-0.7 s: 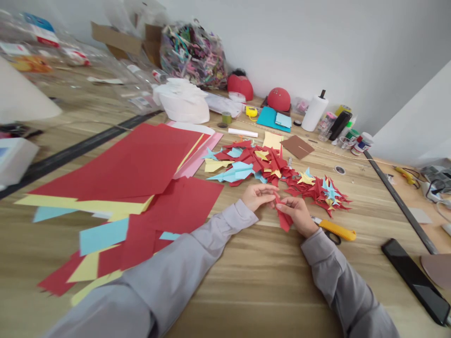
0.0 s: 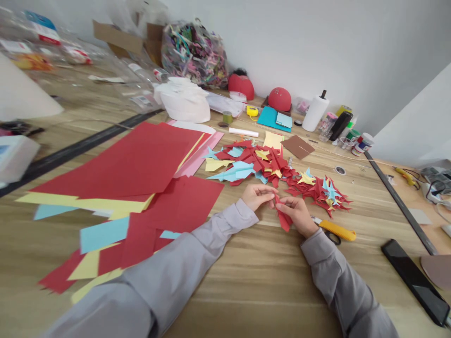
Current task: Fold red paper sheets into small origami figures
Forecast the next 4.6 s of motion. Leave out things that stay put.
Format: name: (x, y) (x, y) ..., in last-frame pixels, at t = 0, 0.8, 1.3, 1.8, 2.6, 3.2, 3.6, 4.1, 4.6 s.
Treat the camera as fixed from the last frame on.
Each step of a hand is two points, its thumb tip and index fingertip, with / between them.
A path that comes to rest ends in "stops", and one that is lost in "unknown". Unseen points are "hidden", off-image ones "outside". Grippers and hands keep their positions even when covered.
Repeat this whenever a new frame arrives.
left hand: (278, 197)/(278, 193) (280, 192)/(278, 192) (282, 200)/(277, 196) (281, 195)/(277, 195) (278, 190)/(274, 195) (277, 187)/(273, 196) (283, 200)/(274, 203) (282, 198)/(275, 196) (280, 195)/(276, 193)

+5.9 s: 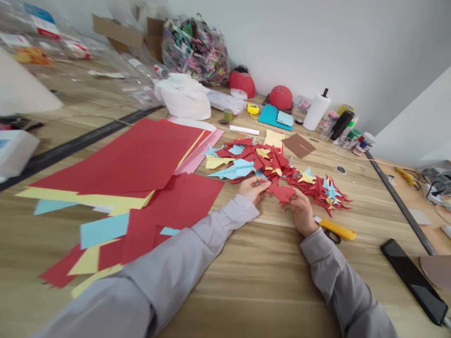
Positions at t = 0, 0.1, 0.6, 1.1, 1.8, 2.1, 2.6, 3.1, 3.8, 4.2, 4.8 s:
left hand: (273, 183)/(267, 183) (274, 183)/(267, 182) (281, 194)/(276, 190) (281, 194)/(276, 191) (282, 196)/(276, 191) (284, 202)/(278, 193) (283, 198)/(275, 192) (286, 203)/(276, 197) stops
right hand: (289, 199)/(283, 190) (284, 202)/(286, 183) (279, 199)/(279, 196) (283, 197)/(280, 195) (284, 196)/(283, 196) (283, 198)/(284, 193) (295, 191)/(290, 184) (279, 199)/(286, 188) (290, 191)/(286, 190) (281, 198)/(285, 190) (281, 198)/(284, 195)

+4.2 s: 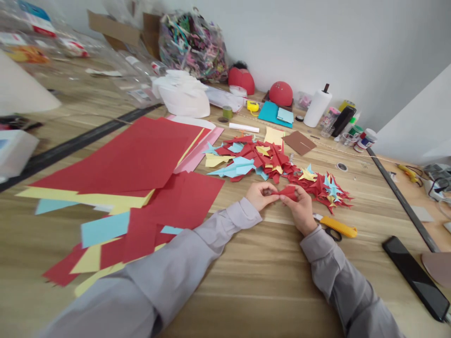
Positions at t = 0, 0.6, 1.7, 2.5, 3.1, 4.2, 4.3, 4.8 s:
small folded red paper piece: (288, 192) (287, 191) (290, 192) (289, 191) (291, 191) (292, 188) (292, 188) (274, 184)
left hand: (284, 198)/(277, 194) (285, 200)/(278, 192) (284, 199)/(280, 190) (283, 194)/(277, 184) (284, 195)/(276, 186) (267, 176)/(269, 171) (269, 179)/(272, 178) (285, 199)/(281, 181)
right hand: (282, 196)/(286, 188) (281, 196)/(284, 193) (281, 195)/(285, 190) (295, 186)/(289, 187) (285, 193)/(287, 191) (296, 186)/(295, 186) (297, 187)/(296, 186) (293, 192)/(280, 187)

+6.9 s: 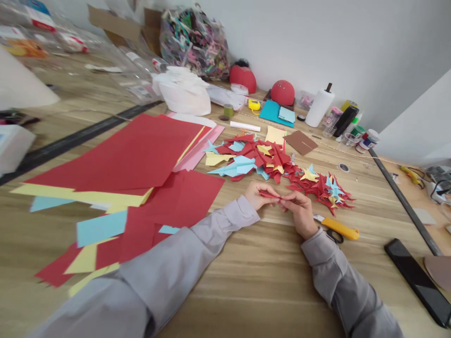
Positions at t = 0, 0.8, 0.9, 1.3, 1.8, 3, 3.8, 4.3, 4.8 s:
left hand: (284, 202)/(279, 198) (284, 201)/(280, 198) (283, 201)/(280, 197) (279, 192)/(280, 180) (282, 201)/(283, 194) (281, 198)/(278, 197) (279, 197)/(278, 197) (279, 195)/(277, 194) (277, 196)/(280, 197)

